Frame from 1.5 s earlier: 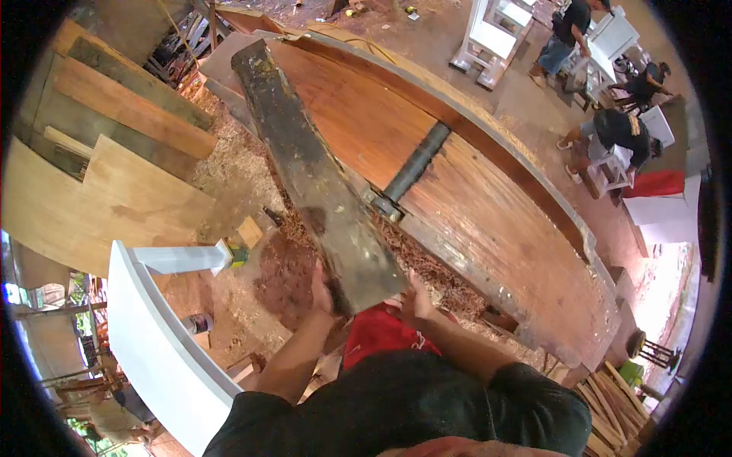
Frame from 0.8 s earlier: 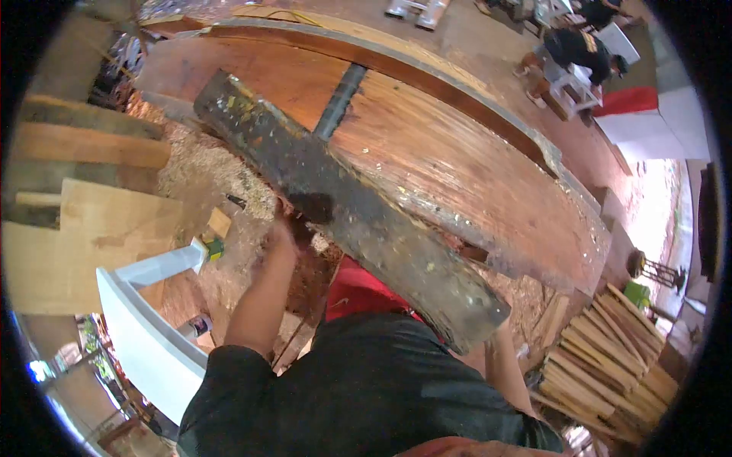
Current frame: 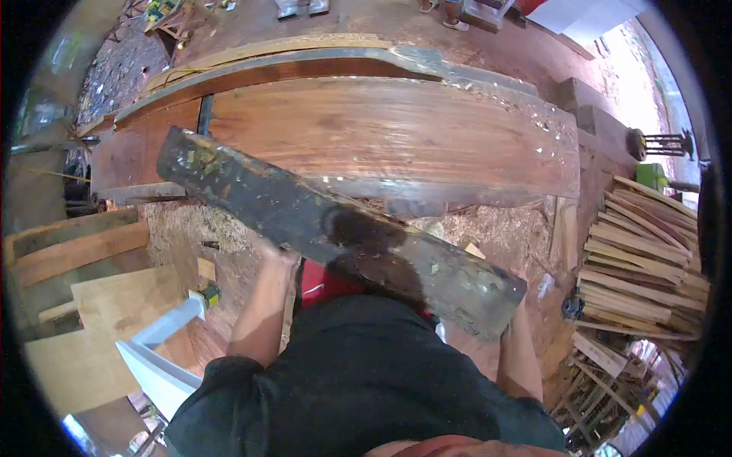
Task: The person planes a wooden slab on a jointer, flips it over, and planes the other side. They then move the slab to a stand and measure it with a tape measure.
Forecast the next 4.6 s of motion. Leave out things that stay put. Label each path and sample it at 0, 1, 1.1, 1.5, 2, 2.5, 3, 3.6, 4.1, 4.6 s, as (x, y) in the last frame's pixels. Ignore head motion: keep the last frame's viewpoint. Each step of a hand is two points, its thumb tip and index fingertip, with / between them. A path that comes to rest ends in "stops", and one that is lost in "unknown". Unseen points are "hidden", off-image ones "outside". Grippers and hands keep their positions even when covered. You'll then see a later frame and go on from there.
wooden slab with bark and a pale planed face: (343, 234) (479, 188) (479, 188) (461, 177) (462, 174) (479, 146) (458, 133) (441, 133) (431, 131) (464, 141)
left hand: (250, 213)/(276, 195) (405, 155)/(395, 169) (403, 155)/(391, 169) (263, 103)/(248, 113) (273, 89)/(254, 101) (307, 65)/(271, 70) (303, 65)/(271, 64) (334, 205)/(325, 196) (370, 242)/(369, 241) (587, 423)/(595, 406)
right hand: (514, 268)/(503, 268) (600, 243)/(585, 239) (601, 243)/(586, 239) (599, 259)/(589, 262) (604, 229)/(601, 240) (602, 159)/(606, 175) (524, 156)/(531, 132) (491, 177)/(496, 143) stops

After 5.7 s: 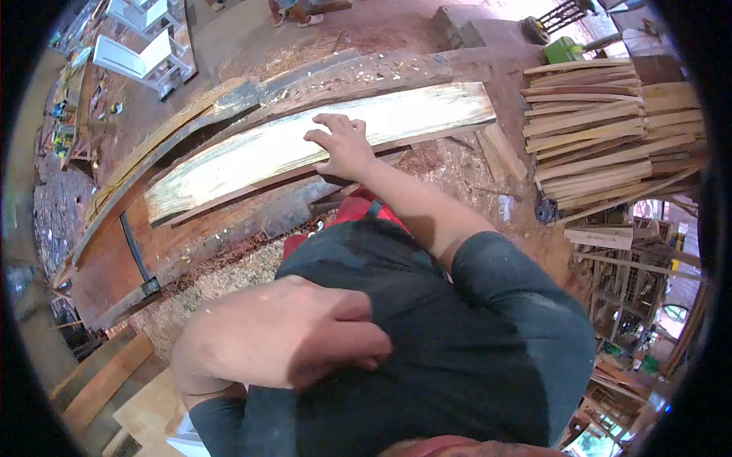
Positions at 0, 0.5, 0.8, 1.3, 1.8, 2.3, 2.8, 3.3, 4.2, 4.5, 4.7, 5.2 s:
wooden slab with bark and a pale planed face: (315, 143) (269, 151) (283, 147) (346, 124) (352, 153) (348, 197) (321, 171) (323, 161) (280, 153) (275, 144) (318, 125) (367, 114)
left hand: (359, 366)/(373, 346) (327, 344)/(334, 330) (377, 374)/(373, 349) (380, 128)/(376, 106) (414, 102)/(395, 83) (411, 108)/(390, 90) (415, 109)/(390, 92) (415, 111)/(388, 94) (399, 115)/(370, 98) (362, 111)/(335, 106) (411, 100)/(386, 82) (432, 104)/(419, 79)
right hand: (320, 166)/(309, 139) (313, 166)/(303, 140) (318, 164)/(307, 138) (415, 190)/(419, 190) (403, 137)/(400, 141) (367, 122)/(363, 124) (363, 119)/(357, 120) (356, 122)/(350, 128) (355, 124)/(349, 122) (407, 147)/(402, 147) (434, 183)/(430, 186) (465, 203)/(464, 204)

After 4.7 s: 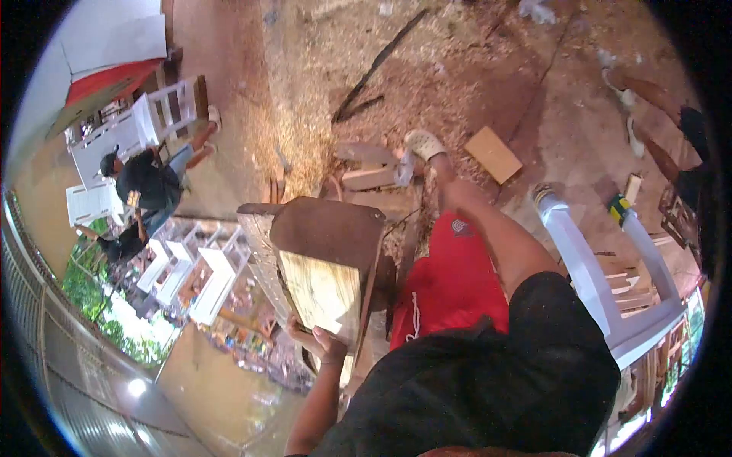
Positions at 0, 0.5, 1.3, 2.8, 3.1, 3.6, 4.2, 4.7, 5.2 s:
wooden slab with bark and a pale planed face: (326, 291) (325, 288) (325, 329) (346, 353) (346, 353) (346, 353) (346, 353) (346, 353) hidden
left hand: (317, 328)/(293, 314) (324, 343)/(292, 332) (366, 286)/(305, 274) (439, 333)/(435, 334) (618, 203)/(615, 194) (686, 177)/(680, 161) unknown
right hand: (446, 195)/(448, 193) (490, 235)/(492, 223) (568, 183)/(567, 181) (213, 62)/(219, 40) (355, 36)/(350, 30) (423, 54)/(411, 50) (652, 198)/(645, 194) (634, 208)/(627, 205) (675, 237)/(671, 239)

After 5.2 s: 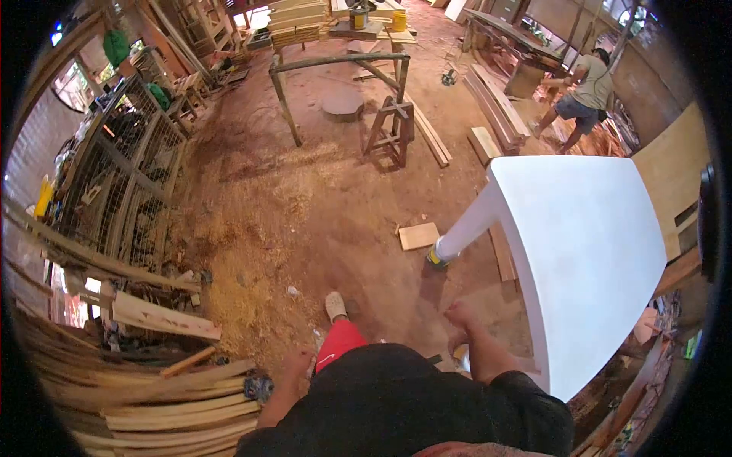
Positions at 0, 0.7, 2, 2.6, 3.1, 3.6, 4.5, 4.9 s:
left hand: (312, 354)/(309, 354) (271, 214)/(270, 219) (387, 82)/(383, 84) (444, 74)/(441, 76) (447, 52)/(444, 55) (430, 45)/(427, 47) (406, 30)/(403, 32) (413, 35)/(414, 36)
right hand: (444, 314)/(449, 315) (399, 208)/(409, 219) (458, 148)/(458, 152) (499, 107)/(498, 109) (501, 79)/(501, 81) (478, 51)/(479, 52) (408, 6)/(408, 7) outside

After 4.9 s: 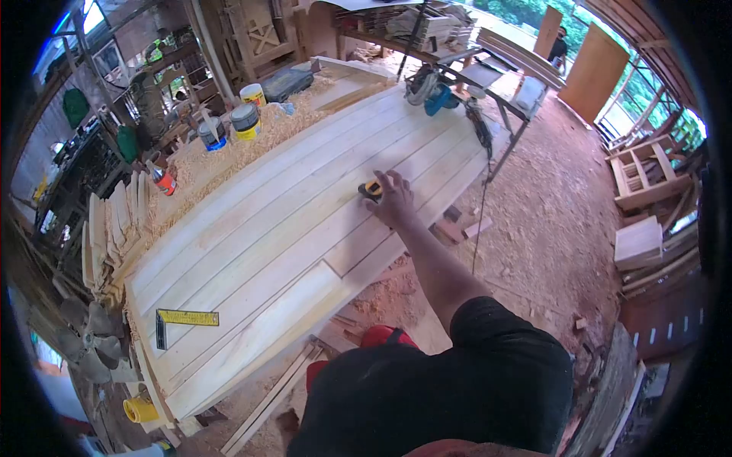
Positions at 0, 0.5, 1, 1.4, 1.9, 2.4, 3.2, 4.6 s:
yellow and black tape measure: (371, 190) (371, 191) (274, 435) outside outside outside hidden hidden
left hand: (298, 408)/(293, 412) (342, 422)/(341, 423) outside/(295, 451) outside outside outside outside (122, 441)/(127, 443)
right hand: (370, 202)/(379, 174) (367, 197)/(367, 180) (285, 442)/(265, 436) outside outside outside (164, 451)/(167, 448) (101, 380)/(103, 378)

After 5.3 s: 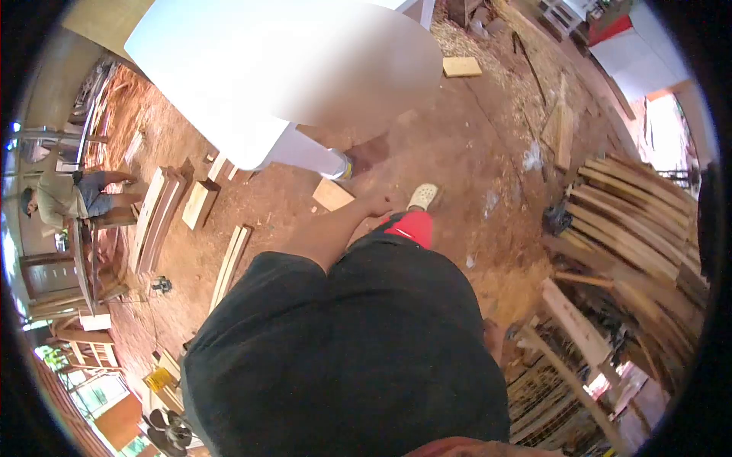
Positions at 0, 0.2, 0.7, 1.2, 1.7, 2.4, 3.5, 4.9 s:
left hand: (393, 207)/(390, 204) (391, 189)/(390, 185) (497, 91)/(491, 91) (520, 85)/(513, 88) (525, 31)/(521, 33) (555, 5)/(552, 8) outside outside
right hand: (485, 320)/(483, 322) (499, 304)/(498, 304) (556, 241)/(552, 243) (616, 133)/(614, 135) (609, 100)/(609, 103) (609, 52)/(609, 53) outside outside

